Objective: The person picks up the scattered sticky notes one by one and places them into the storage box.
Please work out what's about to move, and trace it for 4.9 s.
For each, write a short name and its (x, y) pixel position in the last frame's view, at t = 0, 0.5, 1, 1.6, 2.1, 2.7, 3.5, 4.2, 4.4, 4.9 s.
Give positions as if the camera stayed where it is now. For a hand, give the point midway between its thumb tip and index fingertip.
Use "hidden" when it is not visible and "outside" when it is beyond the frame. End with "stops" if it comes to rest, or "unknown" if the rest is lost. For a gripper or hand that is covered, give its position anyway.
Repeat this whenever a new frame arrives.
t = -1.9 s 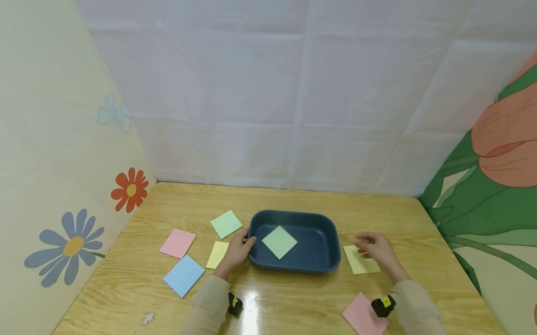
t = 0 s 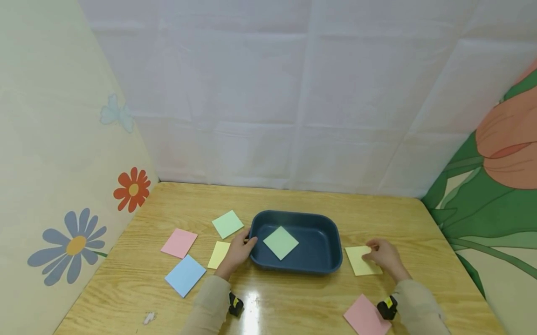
yellow sticky note pad: (363, 261) (363, 261) (363, 260) (363, 260) (362, 260) (362, 258) (364, 254) (366, 243) (365, 241) (362, 237)
right hand: (371, 253) (372, 253) (374, 256) (375, 258) (374, 256) (375, 250) (378, 248) (381, 236) (380, 234) (376, 230)

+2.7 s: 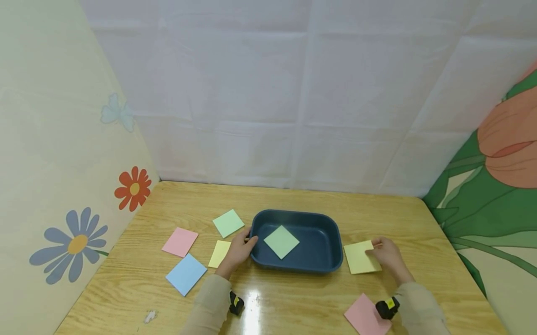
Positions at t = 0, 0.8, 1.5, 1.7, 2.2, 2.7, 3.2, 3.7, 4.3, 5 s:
yellow sticky note pad: (362, 257) (364, 254) (366, 242) (366, 240) (362, 236) (356, 233) (349, 231) (339, 231) (332, 231) (322, 232)
right hand: (375, 250) (379, 247) (382, 235) (381, 233) (377, 229) (370, 225) (364, 223) (353, 222) (344, 223) (334, 223)

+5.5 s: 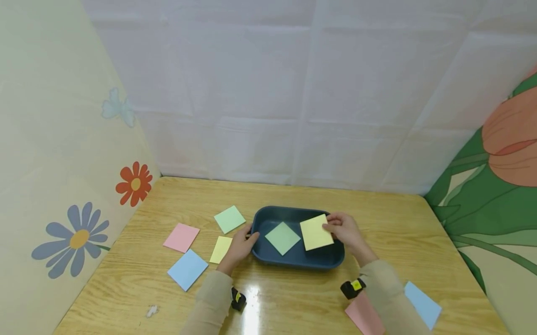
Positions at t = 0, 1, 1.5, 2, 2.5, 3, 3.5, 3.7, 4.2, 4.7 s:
yellow sticky note pad: (316, 233) (313, 239) (312, 238) (316, 242) stops
right hand: (328, 224) (322, 231) (322, 231) (324, 228) (333, 228) (344, 228) (353, 232) (357, 234) (366, 241) (375, 248)

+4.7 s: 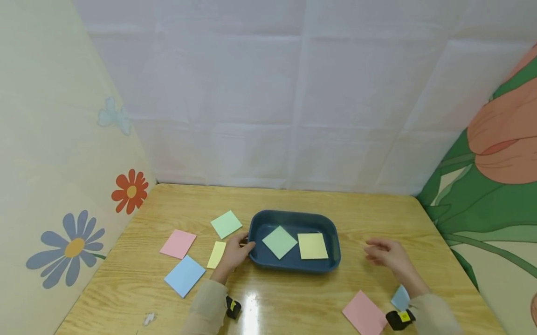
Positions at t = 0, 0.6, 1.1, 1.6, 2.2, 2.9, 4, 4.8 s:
right hand: (370, 248) (381, 256) (391, 265) (398, 271) (407, 278) (404, 285) (404, 286) (407, 292)

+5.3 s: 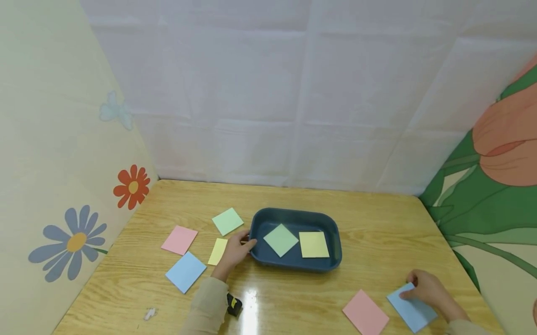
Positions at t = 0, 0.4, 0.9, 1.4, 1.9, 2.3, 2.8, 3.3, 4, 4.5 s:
blue sticky note pad: (412, 307) (412, 306) (410, 295) (407, 274) (407, 260) (406, 251) (398, 242) (391, 237) (377, 230) (366, 228)
right hand: (410, 293) (411, 290) (416, 279) (417, 260) (419, 248) (416, 239) (406, 229) (399, 223) (384, 214) (374, 213)

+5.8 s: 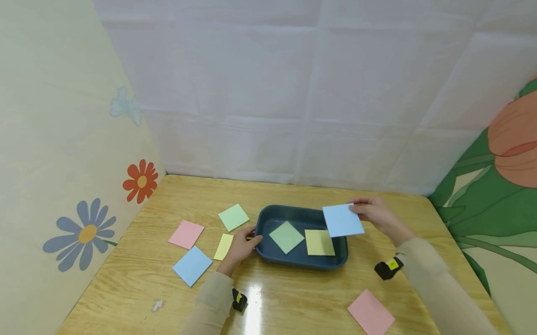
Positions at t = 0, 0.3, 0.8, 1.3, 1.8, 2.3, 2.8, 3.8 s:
blue sticky note pad: (343, 221) (337, 219) (328, 218) (320, 216) (312, 217) (305, 225) (303, 232) (305, 235)
right hand: (352, 206) (347, 206) (337, 205) (328, 202) (320, 203) (313, 212) (308, 219) (312, 220)

